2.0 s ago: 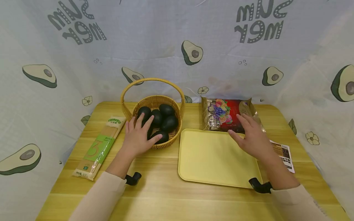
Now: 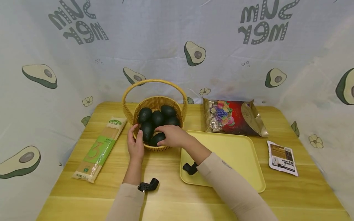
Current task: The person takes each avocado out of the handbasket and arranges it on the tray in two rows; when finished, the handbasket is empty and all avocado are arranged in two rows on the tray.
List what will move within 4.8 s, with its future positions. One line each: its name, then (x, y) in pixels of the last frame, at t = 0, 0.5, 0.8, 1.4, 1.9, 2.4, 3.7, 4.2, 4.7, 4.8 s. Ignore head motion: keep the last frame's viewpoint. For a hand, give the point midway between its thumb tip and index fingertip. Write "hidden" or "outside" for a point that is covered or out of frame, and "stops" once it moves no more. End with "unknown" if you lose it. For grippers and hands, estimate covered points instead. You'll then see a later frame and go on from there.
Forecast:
dark green avocado: (158, 139) (158, 139) (158, 137) (162, 130) (172, 129) (182, 127) (191, 134) stops
right hand: (162, 139) (160, 141) (160, 139) (165, 131) (178, 129) (188, 127) (199, 129) (198, 130) (196, 133) (196, 133)

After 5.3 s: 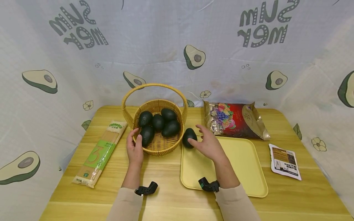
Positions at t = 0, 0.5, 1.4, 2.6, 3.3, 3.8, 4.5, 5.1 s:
dark green avocado: (147, 136) (147, 136) (147, 135) (145, 132) (152, 130) (165, 129) (199, 131) (221, 133)
right hand: (199, 133) (185, 134) (153, 134) (148, 131) (154, 129) (169, 128) (204, 128) (227, 129)

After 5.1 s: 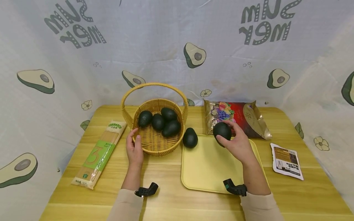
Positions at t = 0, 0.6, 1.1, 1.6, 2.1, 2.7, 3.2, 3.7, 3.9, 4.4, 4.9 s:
dark green avocado: (222, 133) (223, 141) (224, 143) (225, 143) (226, 142) (226, 143) (224, 143) stops
right hand: (228, 129) (228, 138) (228, 139) (229, 139) (230, 138) (234, 134) (230, 138) (229, 138) (230, 137) (225, 132) (190, 142)

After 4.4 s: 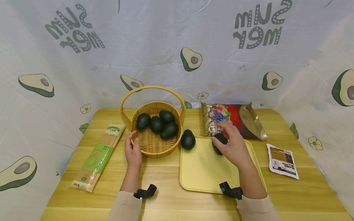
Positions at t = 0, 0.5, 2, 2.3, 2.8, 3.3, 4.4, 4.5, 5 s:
dark green avocado: (156, 125) (156, 125) (154, 125) (153, 126) (152, 128) (150, 125) (173, 130) (177, 129) (198, 130)
right hand: (222, 133) (187, 143) (157, 124) (157, 126) (155, 128) (153, 123) (180, 125) (183, 125) (204, 127)

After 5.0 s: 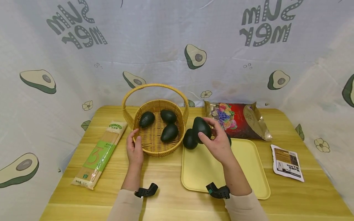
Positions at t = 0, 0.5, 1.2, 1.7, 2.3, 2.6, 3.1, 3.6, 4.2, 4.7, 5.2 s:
dark green avocado: (202, 130) (219, 129) (251, 136) (256, 144) (253, 145) stops
right hand: (208, 126) (226, 125) (257, 131) (262, 139) (258, 140) (258, 139) (260, 134) (251, 127) (206, 136) (178, 136) (169, 131)

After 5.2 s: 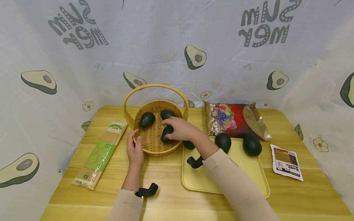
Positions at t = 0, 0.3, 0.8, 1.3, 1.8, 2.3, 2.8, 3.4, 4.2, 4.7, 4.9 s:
dark green avocado: (168, 134) (166, 134) (162, 139) (156, 140) (157, 134) (169, 133) (183, 136) (190, 147) (192, 165) (189, 171) (190, 173)
right hand: (169, 131) (168, 132) (167, 140) (162, 141) (163, 135) (175, 134) (187, 133) (194, 145) (195, 160) (195, 166) (196, 168)

